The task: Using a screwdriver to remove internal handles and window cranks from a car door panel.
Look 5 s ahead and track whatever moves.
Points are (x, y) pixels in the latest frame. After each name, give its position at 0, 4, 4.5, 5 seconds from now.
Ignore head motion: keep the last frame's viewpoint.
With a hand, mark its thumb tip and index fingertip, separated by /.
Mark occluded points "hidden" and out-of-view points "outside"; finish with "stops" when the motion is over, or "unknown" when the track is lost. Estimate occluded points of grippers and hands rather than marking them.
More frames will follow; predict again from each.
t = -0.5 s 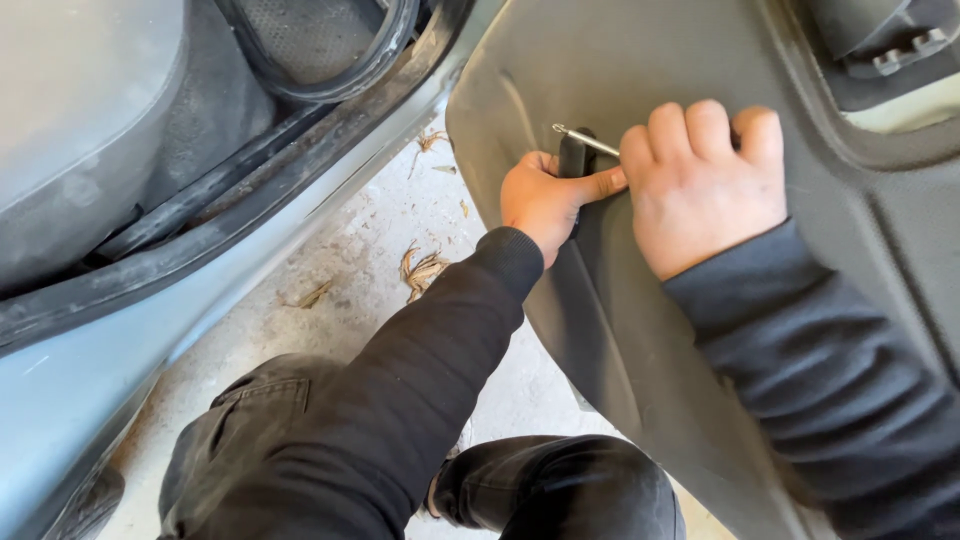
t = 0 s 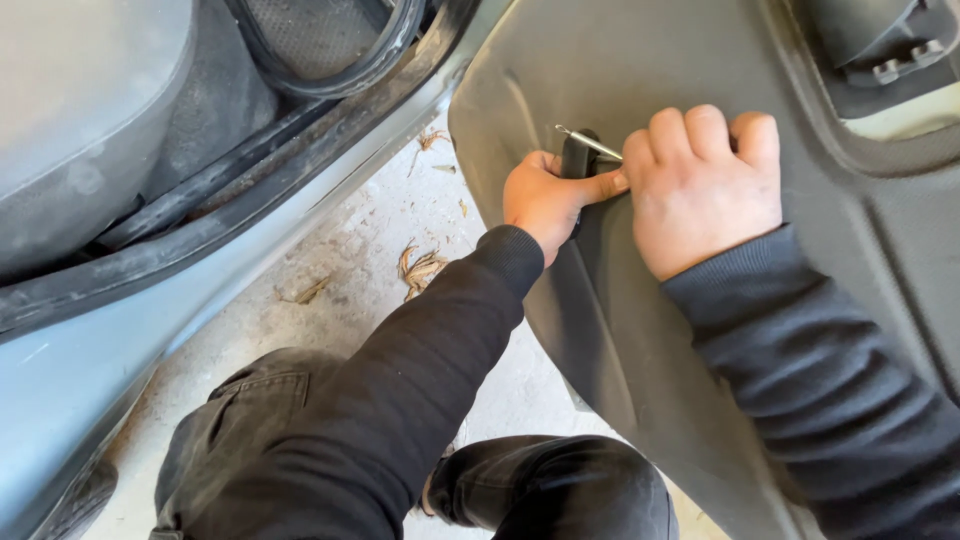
Phillips screwdriver with dark handle: (621, 156) outside stops
left hand: (625, 179)/(572, 177) (567, 211)/(533, 199) (558, 206)/(549, 185) (557, 219)/(555, 204)

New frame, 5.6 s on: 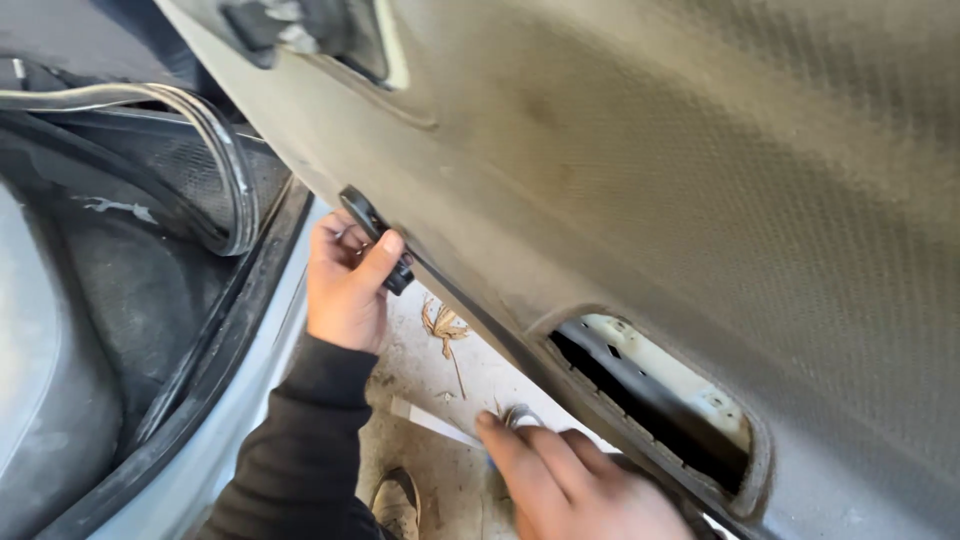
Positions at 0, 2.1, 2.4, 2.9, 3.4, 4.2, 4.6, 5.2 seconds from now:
small blue-handled screwdriver: (483, 447) hidden (393, 262) (350, 206) (349, 206) (335, 204) (327, 200) (323, 198)
left hand: (393, 240)/(368, 220) (391, 220)/(373, 229) (397, 204)/(369, 220) (417, 207)/(379, 225) stops

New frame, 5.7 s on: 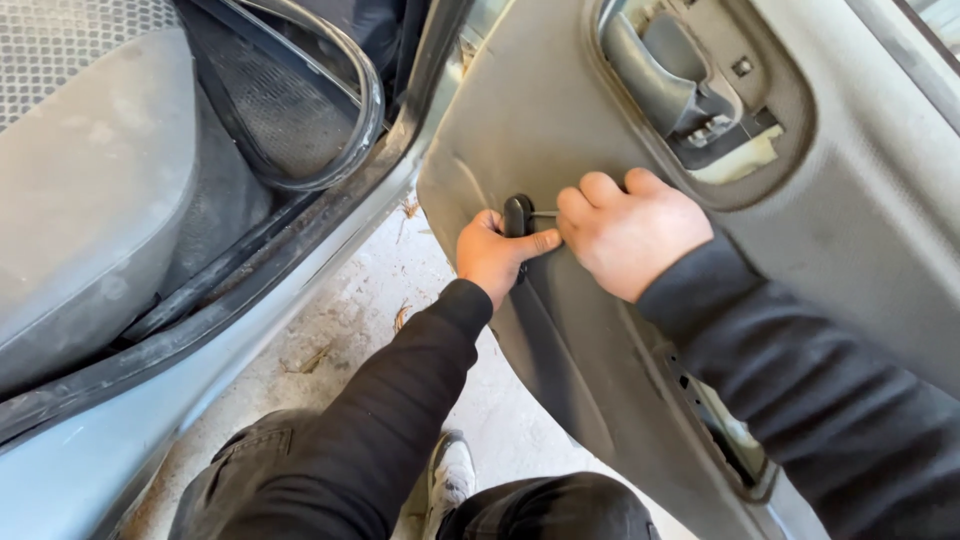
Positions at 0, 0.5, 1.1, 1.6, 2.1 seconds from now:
small blue-handled screwdriver: (555, 214) (566, 218) hidden hidden outside
left hand: (557, 236)/(509, 235) (558, 233)/(510, 234) (503, 200)/(499, 188) (517, 233)/(507, 198) (511, 239)/(489, 195)
right hand: (586, 237)/(594, 238) (592, 247)/(599, 247) (568, 253)/(575, 248) (565, 460)/(574, 453) outside

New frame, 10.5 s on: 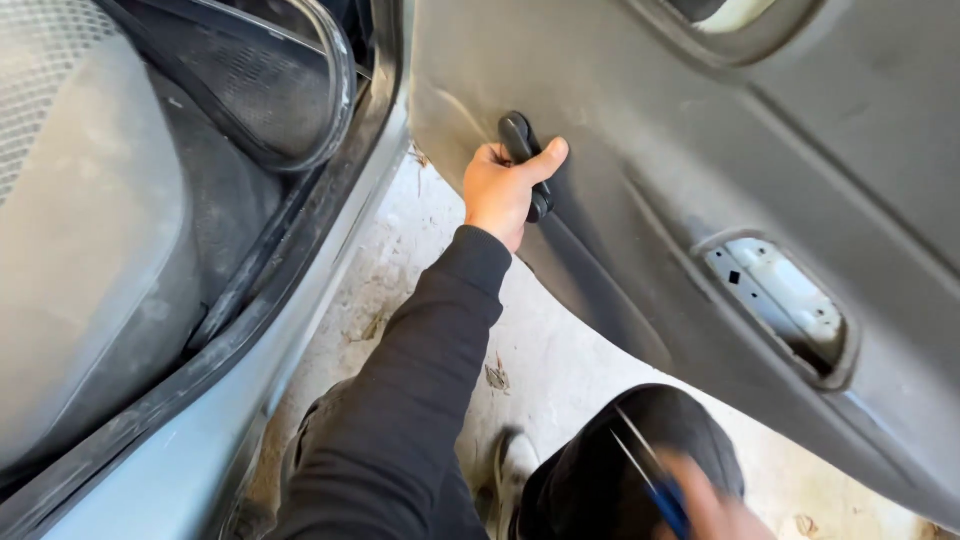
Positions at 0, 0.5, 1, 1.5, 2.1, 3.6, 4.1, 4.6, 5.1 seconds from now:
small blue-handled screwdriver: hidden (503, 378) (486, 441) (486, 441) (486, 441) hidden hidden hidden hidden
small blue-handled screwdriver: hidden hidden (600, 295) (563, 174) (539, 163) (539, 159) (534, 158) (536, 160) hidden
left hand: (558, 146)/(524, 161) (551, 157)/(521, 165) (525, 170)/(512, 181) (542, 176)/(514, 184) (553, 169)/(514, 182) (552, 168)/(515, 177) (546, 167)/(512, 181) (541, 177)/(511, 187) (539, 170)/(510, 179)

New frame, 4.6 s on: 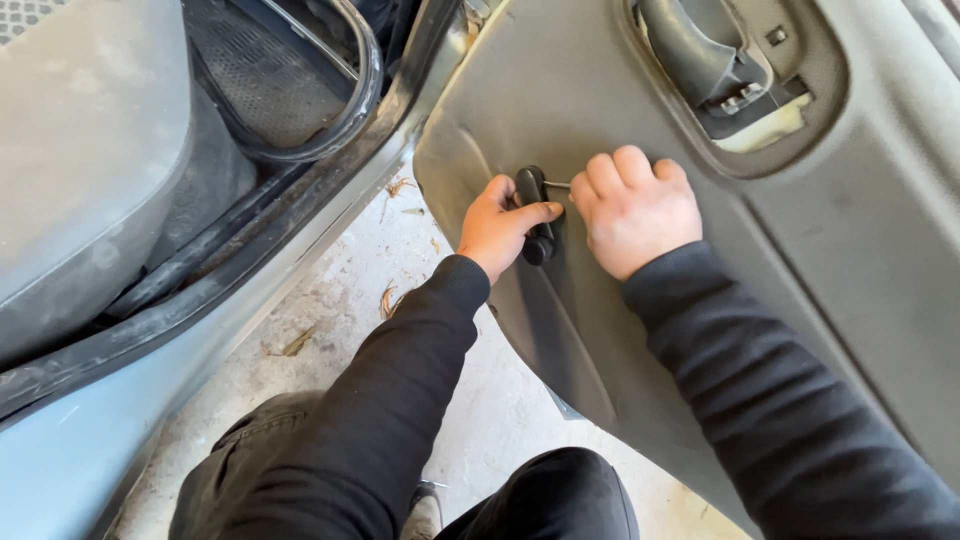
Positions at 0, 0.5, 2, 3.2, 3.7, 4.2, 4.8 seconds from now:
small blue-handled screwdriver: (569, 186) hidden (558, 168) (548, 287) (531, 269) (527, 279) (524, 281)
left hand: (554, 204)/(521, 207) (556, 197)/(523, 199) (563, 197)/(523, 210) (521, 223)/(507, 215) (539, 229)/(524, 210) (547, 223)/(531, 222) (533, 227)/(516, 218)
right hand: (584, 199)/(591, 201) (567, 181)/(567, 172) (592, 187)/(591, 174) (562, 320)/(550, 290) (542, 298)/(532, 278) (534, 308)/(527, 283) (543, 311)/(523, 290)

